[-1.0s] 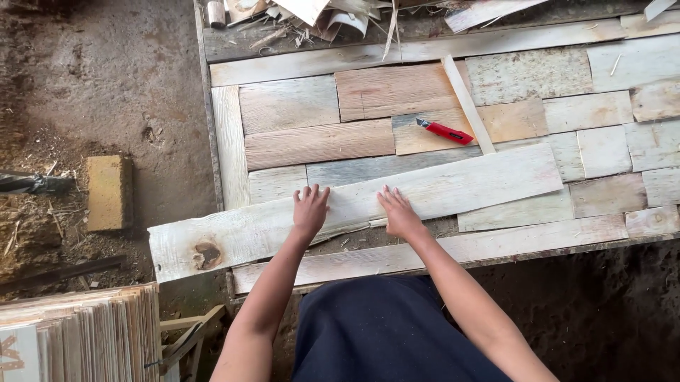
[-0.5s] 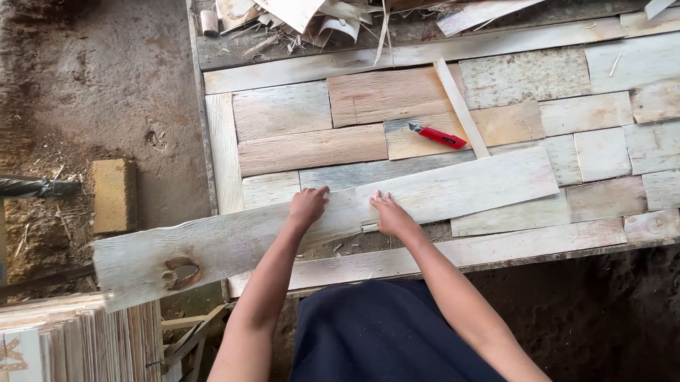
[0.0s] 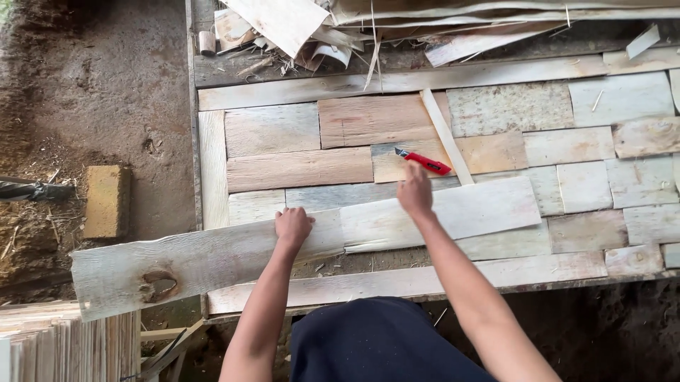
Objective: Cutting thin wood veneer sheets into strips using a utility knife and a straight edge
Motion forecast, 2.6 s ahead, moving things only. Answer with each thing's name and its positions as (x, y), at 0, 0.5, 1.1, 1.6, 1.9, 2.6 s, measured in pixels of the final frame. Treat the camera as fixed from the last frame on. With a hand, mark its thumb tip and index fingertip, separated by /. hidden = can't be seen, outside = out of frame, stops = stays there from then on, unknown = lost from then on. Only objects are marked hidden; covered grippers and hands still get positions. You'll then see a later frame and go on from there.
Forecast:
red utility knife: (425, 161) (420, 158) (351, 214) (344, 221) stops
right hand: (401, 182)/(401, 166) (419, 165)/(423, 155) (345, 216)/(350, 225) (340, 227)/(345, 233) (340, 227)/(344, 233) (338, 230)/(343, 242)

